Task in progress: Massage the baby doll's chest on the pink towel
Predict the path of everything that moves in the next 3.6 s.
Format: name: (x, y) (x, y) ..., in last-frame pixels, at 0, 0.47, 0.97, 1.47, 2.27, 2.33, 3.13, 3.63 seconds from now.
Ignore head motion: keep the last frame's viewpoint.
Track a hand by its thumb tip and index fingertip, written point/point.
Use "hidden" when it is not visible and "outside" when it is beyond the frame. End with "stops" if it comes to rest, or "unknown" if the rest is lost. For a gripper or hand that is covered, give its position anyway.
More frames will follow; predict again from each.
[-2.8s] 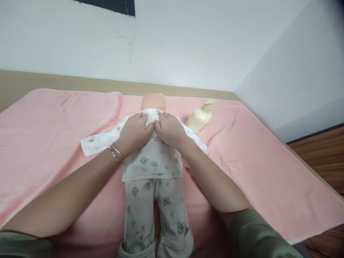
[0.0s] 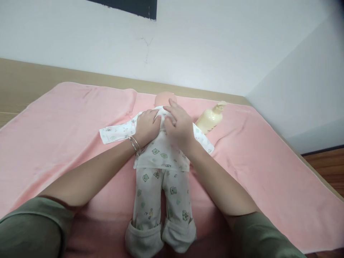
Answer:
left hand: (159, 115)/(162, 118) (159, 116)/(162, 117) (159, 115)/(162, 117) (160, 115)/(162, 116) (211, 86)/(210, 96) (211, 84)/(210, 95) (155, 74)/(169, 74) (127, 54)/(156, 43)
right hand: (168, 118)/(159, 109) (168, 118)/(163, 108) (164, 121)/(157, 113) (178, 108)/(164, 100) (260, 81)/(253, 73) (254, 82)/(247, 73) (210, 98)/(201, 107) (212, 97)/(206, 106)

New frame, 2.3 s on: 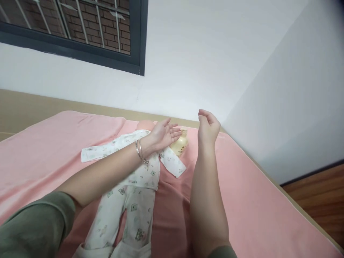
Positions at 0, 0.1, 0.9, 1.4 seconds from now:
left hand: (171, 118)/(177, 125) (171, 117)/(177, 125) (122, 112)/(138, 111) (102, 104)/(125, 97)
right hand: (200, 116)/(198, 111) (197, 117)/(195, 111) (177, 126)/(174, 134) (179, 126)/(176, 132)

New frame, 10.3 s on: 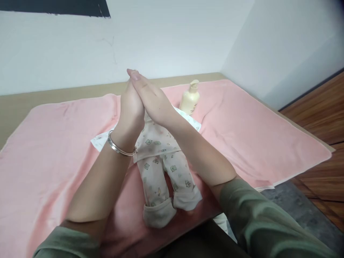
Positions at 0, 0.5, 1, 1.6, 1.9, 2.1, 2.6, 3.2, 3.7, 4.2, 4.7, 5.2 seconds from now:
right hand: (127, 71)/(119, 73) (140, 88)/(142, 103) (145, 100)/(141, 105) (149, 109)/(145, 110) (151, 111)/(144, 110) (150, 113)/(144, 108) (146, 113)/(144, 105) (147, 119)/(147, 106) (152, 107)/(155, 101) (150, 115)/(152, 105) (150, 111)/(153, 113) (150, 110)/(152, 114)

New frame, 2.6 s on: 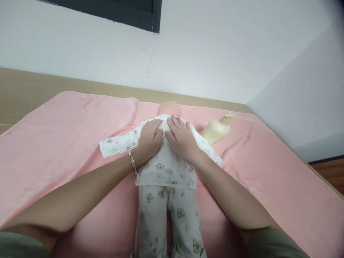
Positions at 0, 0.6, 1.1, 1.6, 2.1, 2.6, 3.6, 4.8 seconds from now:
left hand: (160, 129)/(165, 123) (161, 129)/(161, 117) (169, 135)/(170, 125) unknown
right hand: (167, 130)/(166, 119) (166, 136)/(169, 121) (174, 124)/(178, 117) (170, 133)/(174, 122) (172, 129)/(173, 130) (172, 128)/(171, 131) (173, 129)/(171, 125) (173, 129)/(171, 125)

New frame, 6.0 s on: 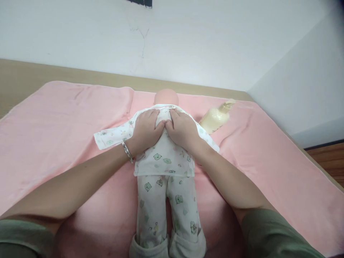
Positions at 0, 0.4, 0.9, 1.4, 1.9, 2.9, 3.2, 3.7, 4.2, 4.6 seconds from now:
left hand: (163, 120)/(161, 123) (162, 125)/(163, 132) (160, 119)/(161, 124) (162, 119)/(163, 121) (165, 122)/(164, 131) (161, 117)/(162, 115) (162, 118)/(163, 116) (161, 122)/(159, 128) (161, 117)/(158, 126) (161, 122)/(163, 128)
right hand: (170, 119)/(168, 115) (169, 120)/(171, 109) (165, 124)/(170, 111) (167, 123)/(169, 122) (169, 118)/(170, 114) (169, 119)/(168, 111) (168, 119)/(168, 111) (168, 119)/(168, 113) (167, 120)/(168, 119) (169, 118)/(169, 118)

